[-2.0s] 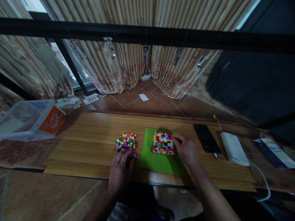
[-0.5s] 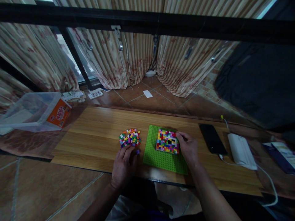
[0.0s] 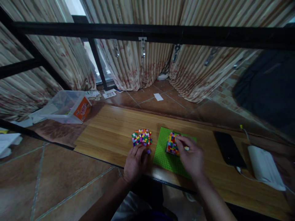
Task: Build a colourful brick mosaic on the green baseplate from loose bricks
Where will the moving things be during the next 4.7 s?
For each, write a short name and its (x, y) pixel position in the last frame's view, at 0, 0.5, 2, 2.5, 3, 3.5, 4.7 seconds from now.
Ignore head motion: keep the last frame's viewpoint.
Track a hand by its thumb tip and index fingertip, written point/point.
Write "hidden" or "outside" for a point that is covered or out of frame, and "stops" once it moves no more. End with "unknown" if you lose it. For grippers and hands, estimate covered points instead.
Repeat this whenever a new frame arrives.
right hand: (178, 141)/(175, 139) (151, 144)/(149, 146) (192, 142)/(191, 141) (192, 139)/(190, 138) (191, 138)/(189, 139) (188, 135)/(186, 135) (140, 132)/(138, 132)

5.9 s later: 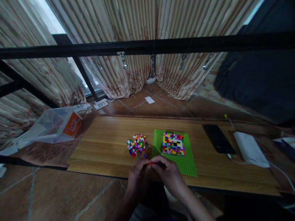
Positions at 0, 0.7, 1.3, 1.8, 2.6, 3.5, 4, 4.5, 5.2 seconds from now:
small orange-red brick: (149, 164) (163, 159) (157, 156) (156, 159) (155, 159) (155, 158) (161, 153) (169, 139) (166, 137)
small orange brick: (152, 163) (165, 159) (173, 142) (164, 136) hidden hidden hidden hidden hidden
left hand: (149, 166)/(152, 164) (164, 162)/(165, 162) (158, 159)/(159, 160) (156, 160)/(157, 161) (156, 161)/(157, 161) (155, 161)/(156, 162) (161, 153)/(163, 152) (163, 147)/(162, 140) (167, 147)/(165, 135)
right hand: (152, 164)/(149, 164) (166, 160)/(163, 159) (174, 145)/(170, 145) (165, 136)/(164, 138) (167, 139)/(162, 138) (167, 141)/(161, 138) (165, 156)/(161, 151) (172, 140)/(168, 139) (166, 136)/(166, 135)

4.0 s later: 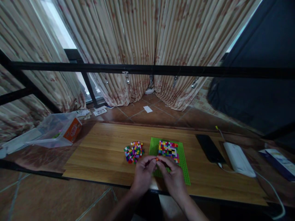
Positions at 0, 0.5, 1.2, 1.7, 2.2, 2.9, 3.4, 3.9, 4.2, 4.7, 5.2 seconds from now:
small orange-red brick: (157, 159) (165, 147) (162, 145) hidden hidden hidden hidden hidden hidden hidden hidden
left hand: (157, 160)/(159, 159) (159, 154)/(158, 147) (163, 155)/(161, 144) (163, 155)/(161, 144) (162, 158)/(160, 148) (144, 165)/(145, 165) (150, 160)/(154, 157) (145, 165)/(149, 164) (142, 163)/(144, 157) (125, 151)/(129, 148) (126, 150)/(128, 148)
right hand: (160, 162)/(156, 158) (167, 147)/(164, 147) (162, 144)/(162, 143) (162, 144)/(163, 143) (176, 147)/(178, 144) (187, 174)/(187, 169) (189, 170)/(187, 168) (194, 167)/(192, 166) stops

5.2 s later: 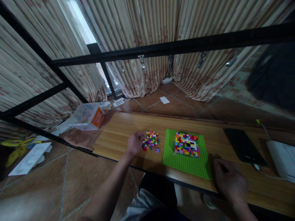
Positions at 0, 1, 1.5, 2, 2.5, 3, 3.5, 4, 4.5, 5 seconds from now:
small green brick: hidden (182, 170) (183, 171) (192, 145) (181, 137) (182, 137) (181, 136) (182, 135) hidden hidden
left hand: (141, 137)/(144, 136) (184, 174)/(181, 169) (180, 172)/(178, 168) (150, 152)/(150, 149) (138, 148)/(138, 146) (139, 149)/(139, 146) (139, 148)/(139, 146) (139, 149)/(139, 146) (139, 149)/(139, 146) (142, 148)/(141, 146)
right hand: (216, 162)/(215, 162) (182, 173)/(180, 170) (187, 170)/(182, 166) (194, 147)/(190, 144) (184, 138)/(183, 136) (184, 138)/(182, 137) (185, 137)/(183, 136) (184, 137)/(183, 136) (182, 134)/(182, 134) (186, 133)/(186, 131)

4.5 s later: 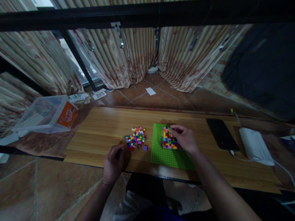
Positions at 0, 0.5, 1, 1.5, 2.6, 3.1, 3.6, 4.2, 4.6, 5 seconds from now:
small white brick: hidden hidden (164, 155) (171, 156) (177, 134) (172, 132) hidden hidden hidden hidden
small white brick: hidden hidden hidden hidden hidden hidden hidden (163, 155) (171, 153) (173, 157)
left hand: (124, 150)/(124, 147) (127, 150)/(126, 147) (164, 155)/(161, 149) (173, 155)/(170, 152) (167, 153)/(167, 148) (161, 157)/(162, 154) (160, 158)/(161, 154) (165, 156)/(164, 152) (174, 158)/(173, 151) (175, 157)/(173, 152)
right hand: (170, 130)/(170, 128) (175, 128)/(174, 126) (166, 160)/(163, 154) (172, 160)/(169, 156) (178, 134)/(175, 136) (173, 131)/(172, 133) (173, 131)/(172, 132) (177, 147)/(172, 143) (175, 159)/(168, 154) (177, 160)/(171, 154)

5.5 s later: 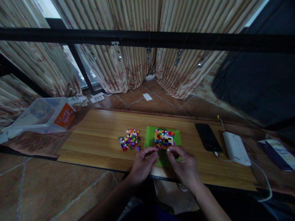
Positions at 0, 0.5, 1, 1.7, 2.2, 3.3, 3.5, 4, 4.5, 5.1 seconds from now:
purple square brick: (138, 149) (138, 149) (138, 149) (138, 149) (138, 149) (150, 151) (166, 144) (168, 136) (167, 135) hidden
small white brick: (168, 150) (170, 138) (164, 137) hidden hidden hidden hidden hidden hidden hidden
left hand: (160, 152)/(159, 151) (147, 156)/(149, 154) (138, 154)/(140, 150) (138, 154)/(140, 150) (135, 155)/(138, 152) (124, 155)/(126, 150) (125, 155)/(127, 150) stops
right hand: (169, 152)/(167, 152) (170, 138)/(167, 137) (166, 136)/(165, 135) (163, 134)/(166, 130) (165, 134)/(168, 129) (152, 153)/(149, 151) (166, 146)/(164, 143) (169, 137)/(167, 135) (168, 137)/(165, 135) (168, 140)/(163, 136)

